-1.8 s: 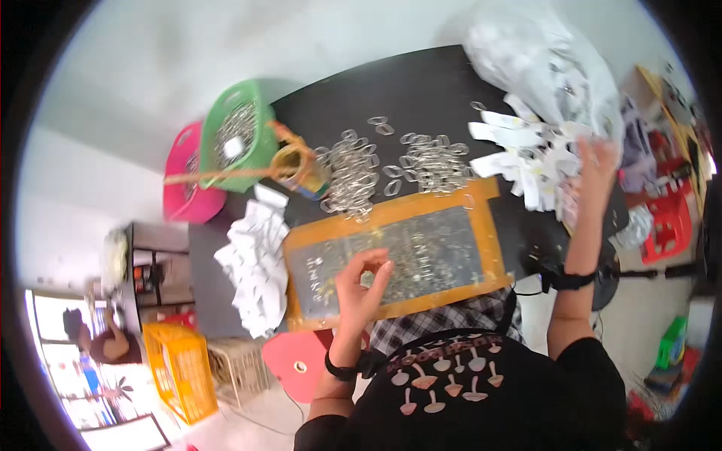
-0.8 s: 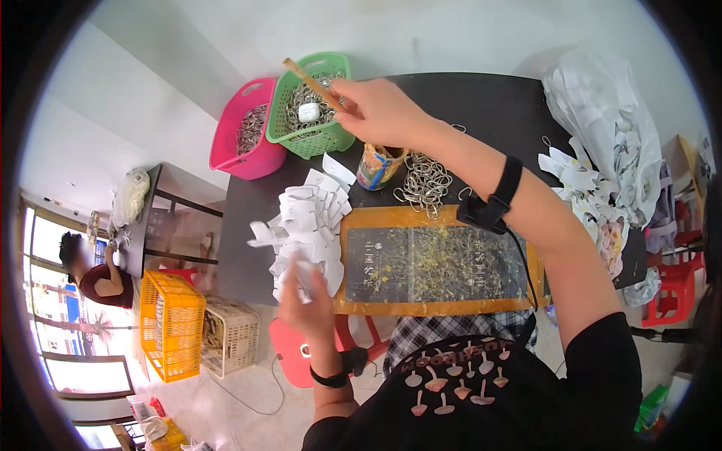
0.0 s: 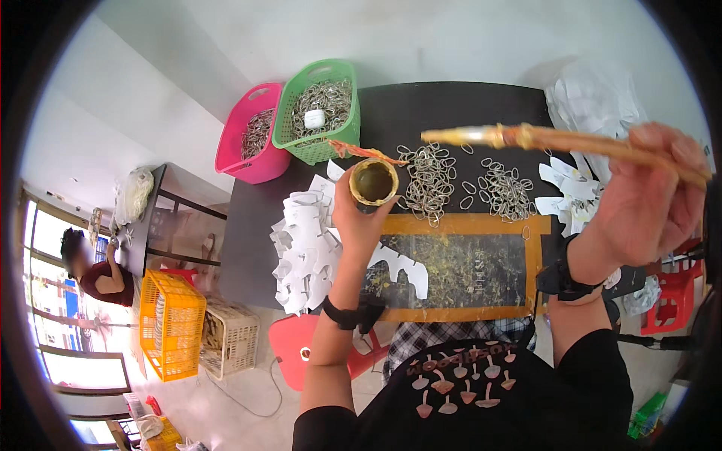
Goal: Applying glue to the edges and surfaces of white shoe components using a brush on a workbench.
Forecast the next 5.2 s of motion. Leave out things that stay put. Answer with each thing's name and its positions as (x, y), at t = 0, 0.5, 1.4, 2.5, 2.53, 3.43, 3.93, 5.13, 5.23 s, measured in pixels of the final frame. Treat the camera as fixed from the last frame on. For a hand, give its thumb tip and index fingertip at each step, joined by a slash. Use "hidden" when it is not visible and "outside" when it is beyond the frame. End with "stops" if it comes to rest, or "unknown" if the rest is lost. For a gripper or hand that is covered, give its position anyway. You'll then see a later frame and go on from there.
long wooden glue brush: (564, 141) (452, 250) (462, 231) (448, 147) (447, 155) (510, 241) (502, 268) (510, 242) (512, 246)
open glue can with orange flap: (373, 186) (405, 208) (404, 211) (372, 187) stops
white notched shoe component: (391, 258) (391, 258) (391, 258) (391, 258) (391, 258) (446, 272) (439, 272) stops
left hand: (393, 196)/(358, 168) (411, 210)/(382, 181) (410, 218)/(384, 188) (400, 260)/(369, 231) (406, 268)/(379, 239) (435, 281)/(434, 257) (425, 268)/(421, 236) (422, 271)/(417, 236) unknown
right hand: (663, 168)/(671, 132) (442, 244)/(448, 235) (441, 231)/(438, 225) (503, 142)/(500, 148) (500, 146)/(498, 152) (536, 235)/(526, 234) (510, 271)/(507, 264) (522, 224)/(515, 229) (523, 226)/(516, 233)

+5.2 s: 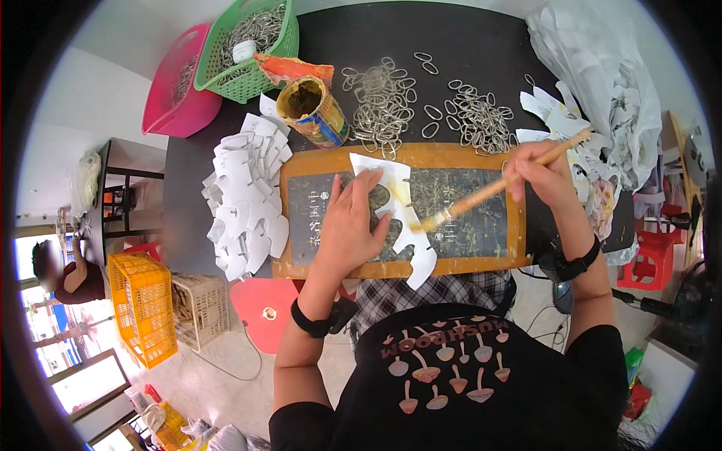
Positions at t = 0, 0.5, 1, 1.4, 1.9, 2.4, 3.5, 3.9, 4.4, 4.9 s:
long wooden glue brush: (496, 186) (496, 198) (493, 175) (502, 184) (295, 47) (315, 35) (495, 163) (497, 162) (490, 171) (481, 148)
right hand: (513, 163)/(503, 170) (509, 166)/(503, 177) (521, 171)/(511, 167) (531, 169)/(529, 164) (280, 75)/(312, 63) outside (518, 154)/(507, 157) (520, 143)/(508, 152) (510, 134)/(501, 147) (506, 127)/(496, 139)

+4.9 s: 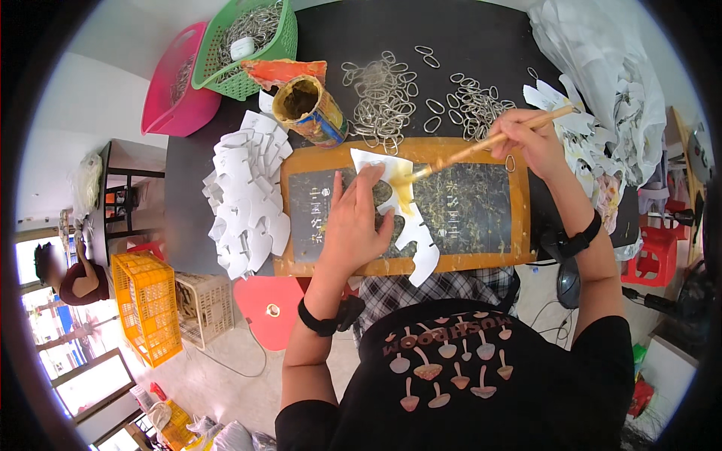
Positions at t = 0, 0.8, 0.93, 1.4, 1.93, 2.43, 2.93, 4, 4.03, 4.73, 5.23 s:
long wooden glue brush: (485, 143) (499, 177) (505, 206) (498, 195) (521, 228) (500, 210) (512, 238) (512, 232) (512, 231) (509, 163) (566, 118)
left hand: (386, 211)/(378, 168) (386, 212)/(380, 169) (386, 211)/(376, 166) (384, 209)/(378, 163) (383, 208)/(378, 165) (387, 221)/(396, 198) (409, 280)/(404, 259) (406, 282)/(404, 260) (406, 282)/(404, 260) (397, 276)/(403, 260) (374, 181)/(390, 156)
right hand: (510, 121)/(500, 134) (518, 154)/(510, 165) (522, 179)/(515, 190) (527, 181)/(516, 183) (550, 215)/(534, 215) (531, 207)/(516, 204) (536, 230)/(522, 227) (536, 212)/(524, 226) (540, 210)/(527, 224) (539, 152)/(521, 162) (596, 159)/(571, 139)

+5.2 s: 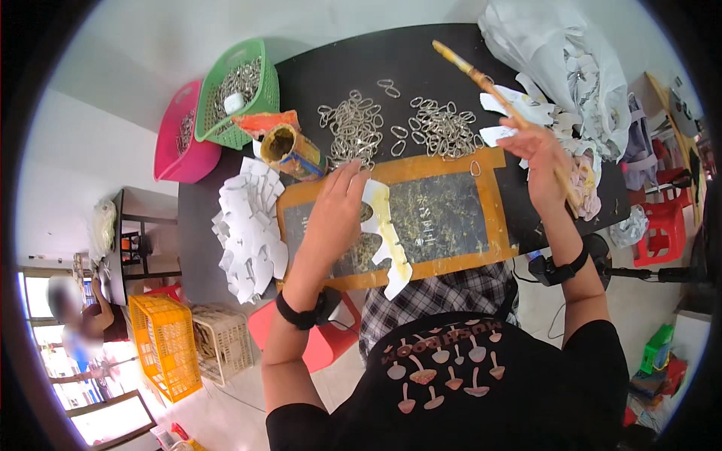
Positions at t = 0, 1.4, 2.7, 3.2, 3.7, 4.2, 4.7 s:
long wooden glue brush: (508, 110) (527, 117) (490, 113) (527, 115) (512, 99) (459, 59) (463, 62)
white notched shoe component: (386, 231) (417, 78) (412, 75) (412, 75) (409, 79) (408, 85) (407, 90)
pile of oval metal rings: (443, 127) (443, 127) (449, 134) (464, 136) stops
left hand: (354, 205)/(364, 181) (362, 89)/(363, 80) (434, 136)/(414, 109) (422, 117)/(404, 95) (357, 86)/(349, 80) (361, 104)/(362, 103) (342, 99)/(345, 93)
right hand: (545, 139)/(518, 128) (528, 148)/(523, 145) (479, 160)/(488, 143) (513, 149)/(523, 141) (504, 132)/(513, 119) (456, 82)/(457, 69) (468, 92)/(461, 74)

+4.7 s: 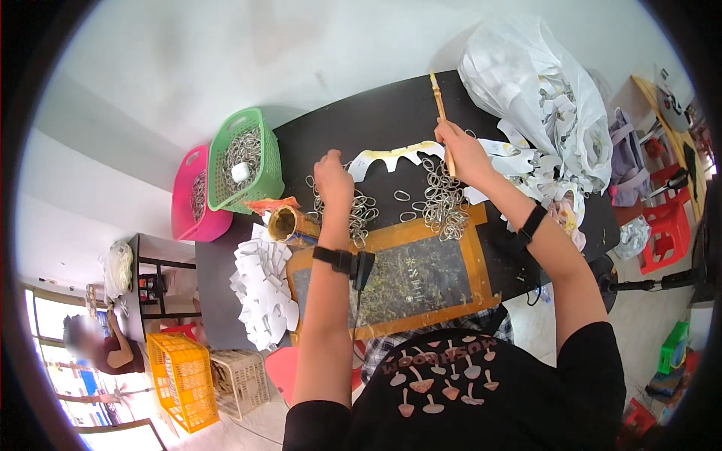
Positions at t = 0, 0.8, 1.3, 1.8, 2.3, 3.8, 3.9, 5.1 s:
long wooden glue brush: (442, 122) (485, 164) (481, 175) (419, 126) (376, 112) (400, 114) (401, 112) (533, 189)
left hand: (336, 166)/(339, 160) (360, 148)/(364, 146) (364, 151)/(370, 146) (355, 132)/(355, 126) (358, 135)/(357, 129) (367, 157)/(367, 157) (366, 157)/(367, 157) (397, 172)/(390, 162)
right hand: (449, 151)/(441, 135) (481, 196)/(486, 186) (478, 207)/(482, 200) (415, 147)/(415, 131) (379, 131)/(376, 119) (399, 131)/(398, 127) (403, 129)/(402, 126) (531, 227)/(536, 219)

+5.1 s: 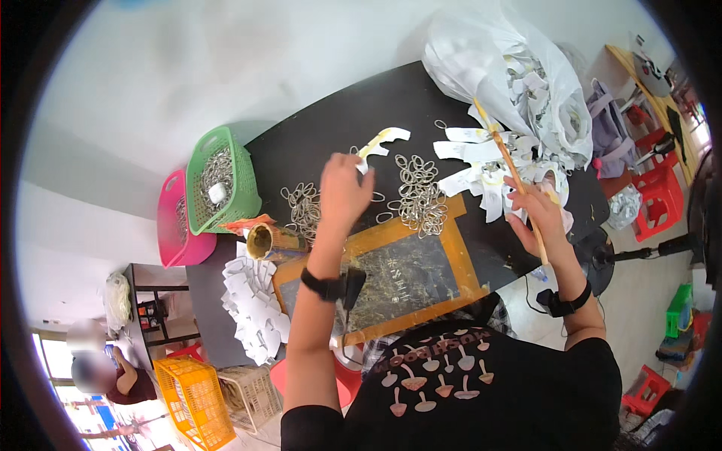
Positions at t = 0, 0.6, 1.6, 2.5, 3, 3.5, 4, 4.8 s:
long wooden glue brush: (513, 175) (376, 235) (360, 257) (333, 179) (397, 272) (387, 273) (354, 275) (404, 269)
white notched shoe component: (376, 142) (376, 142) (376, 142) (389, 159) (460, 254) stops
pile of oval metal rings: (419, 196) (419, 196) (419, 196) (419, 196) (419, 196) (422, 195) (387, 186) (384, 177)
bunch of glue-stained white shoe pieces: (485, 163) (485, 163) (489, 148) (481, 153) stops
left hand: (372, 171)/(364, 162) (389, 235)/(410, 250) (375, 260)/(392, 275) (340, 178)/(349, 189) (407, 283)/(418, 288) (402, 283)/(415, 295) (368, 281)/(387, 289) (415, 287)/(422, 288)
right hand: (515, 214)/(519, 206) (476, 215)/(465, 200) (441, 136)/(447, 125) (433, 139)/(430, 132) (514, 236)/(511, 233) (450, 226)/(434, 181) (381, 176)/(373, 154) (427, 238)/(423, 236)

